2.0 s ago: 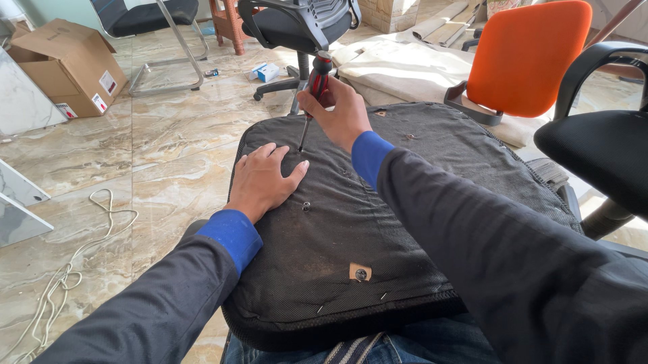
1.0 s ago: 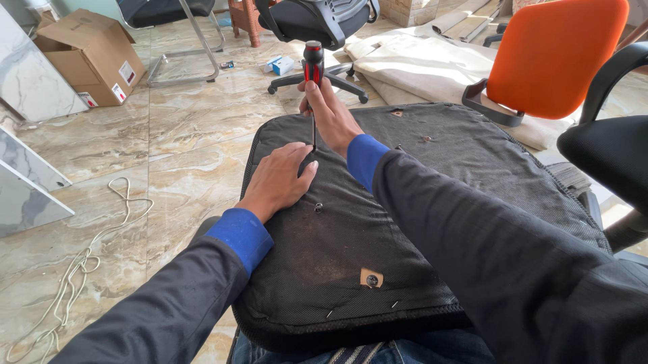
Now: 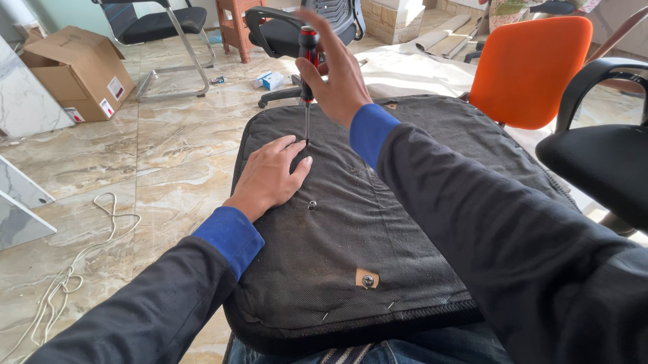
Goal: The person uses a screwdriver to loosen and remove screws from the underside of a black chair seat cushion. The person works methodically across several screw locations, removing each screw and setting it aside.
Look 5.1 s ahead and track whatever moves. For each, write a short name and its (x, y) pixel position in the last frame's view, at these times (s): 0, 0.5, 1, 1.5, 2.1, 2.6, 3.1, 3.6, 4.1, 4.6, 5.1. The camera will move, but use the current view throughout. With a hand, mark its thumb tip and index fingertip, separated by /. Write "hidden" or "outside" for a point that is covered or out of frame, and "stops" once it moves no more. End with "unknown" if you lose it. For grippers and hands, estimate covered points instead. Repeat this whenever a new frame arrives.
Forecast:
red and black screwdriver: (307, 79) (305, 79) (297, 79) (299, 78) (304, 84) (306, 87) (309, 93) (307, 91) (298, 91) (309, 89) (298, 93)
right hand: (296, 64)/(300, 14) (295, 67)/(295, 26) (288, 75)/(284, 23) (293, 75)/(289, 24) (297, 72)/(297, 35) (300, 70)/(300, 26) (305, 92)/(304, 40) (297, 95)/(302, 45) (296, 88)/(291, 35) (307, 83)/(301, 25) (288, 99)/(290, 47)

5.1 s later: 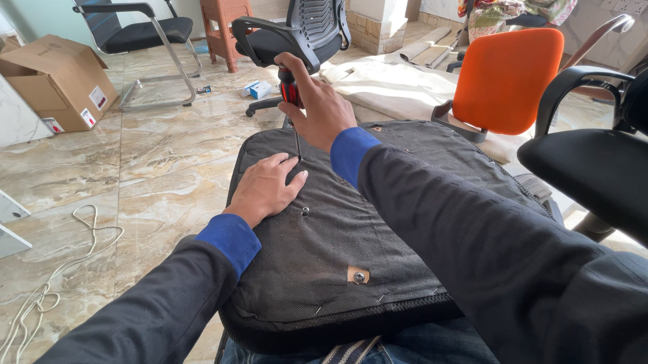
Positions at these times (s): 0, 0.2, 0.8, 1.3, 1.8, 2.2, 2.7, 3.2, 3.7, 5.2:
red and black screwdriver: (292, 104) (303, 104) (466, 176) (469, 165) (470, 158) (490, 160) (516, 169) (524, 212) (509, 204) (504, 127)
black chair seat cushion: (370, 219) (369, 220) (371, 214) (367, 200) (367, 183) (371, 184) (376, 185) (364, 193) (364, 203) (367, 205)
left hand: (305, 173)/(293, 159) (304, 174)/(293, 160) (300, 170)/(280, 150) (294, 156)/(267, 141) (297, 142)/(275, 129) (299, 144)/(273, 126) (291, 165)/(239, 140) (282, 163)/(242, 130) (279, 171)/(245, 151) (440, 221)/(438, 191)
right hand: (282, 110)/(284, 60) (293, 105)/(303, 56) (476, 141)/(459, 148) (488, 133)/(468, 142) (497, 125)/(475, 134) (478, 126)/(479, 134) (480, 155)/(500, 146) (493, 190)/(511, 174) (482, 182)/(506, 175) (497, 112)/(549, 68)

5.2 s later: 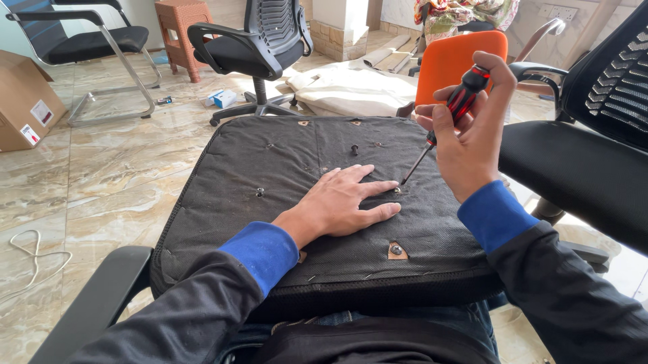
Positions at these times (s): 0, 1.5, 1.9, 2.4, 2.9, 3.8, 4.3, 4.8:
red and black screwdriver: (446, 119) (426, 126) (426, 125) (427, 126) (417, 121) (422, 127) stops
left hand: (397, 212)/(396, 185) (392, 211)/(389, 184) (393, 211)/(390, 184) (394, 212)/(390, 185) (390, 210)/(388, 184) (387, 209)/(384, 185) (376, 193)/(372, 168) (372, 198)/(359, 172)
right hand: (439, 106)/(477, 64) (413, 112)/(447, 65) (415, 109)/(448, 64) (478, 70)/(425, 102) (437, 71)/(425, 87) (439, 98)/(426, 99) (435, 96)/(425, 101) (429, 99)/(421, 100)

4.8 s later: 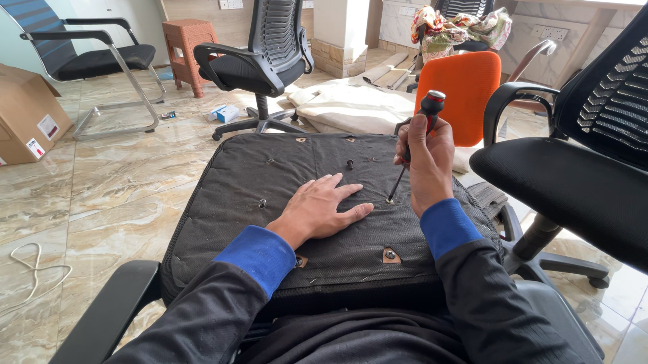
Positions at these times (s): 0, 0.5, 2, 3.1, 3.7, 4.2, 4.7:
right hand: (422, 119)/(416, 119) (418, 117)/(415, 124) (435, 105)/(416, 116) (424, 112)/(419, 116) (455, 112)/(423, 115) (451, 122)/(417, 121) (439, 121)/(413, 122)

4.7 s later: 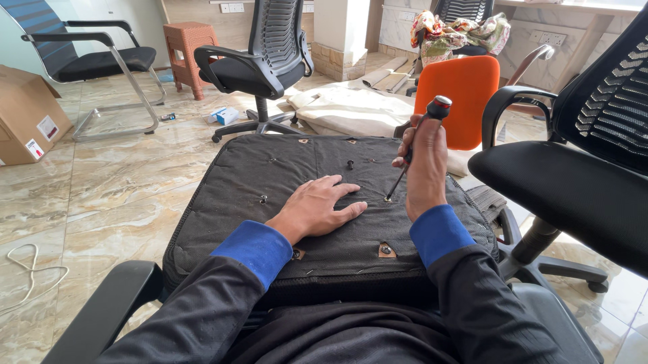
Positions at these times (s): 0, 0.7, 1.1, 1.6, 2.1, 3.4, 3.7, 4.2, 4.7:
red and black screwdriver: (416, 146) (412, 144) (414, 144) (410, 144) (413, 145) (408, 146) (403, 144) (399, 145) (406, 143)
right hand: (436, 121)/(411, 122) (429, 122)/(409, 123) (437, 122)/(407, 121) (432, 122)/(403, 122) (434, 120)/(404, 120) (412, 122)/(414, 125) (419, 123)/(393, 122) (411, 120)/(386, 121) (425, 117)/(397, 118)

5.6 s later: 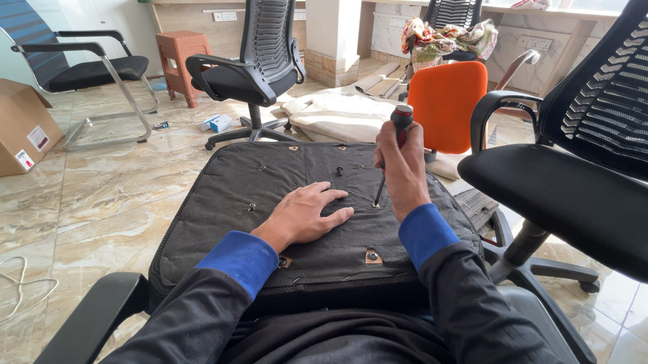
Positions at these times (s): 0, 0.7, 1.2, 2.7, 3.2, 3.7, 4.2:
right hand: (387, 121)/(388, 129) (407, 121)/(382, 121) (420, 119)/(396, 115) (414, 119)/(393, 115) (419, 118)/(397, 113) (427, 117)/(410, 121) (398, 118)/(392, 128)

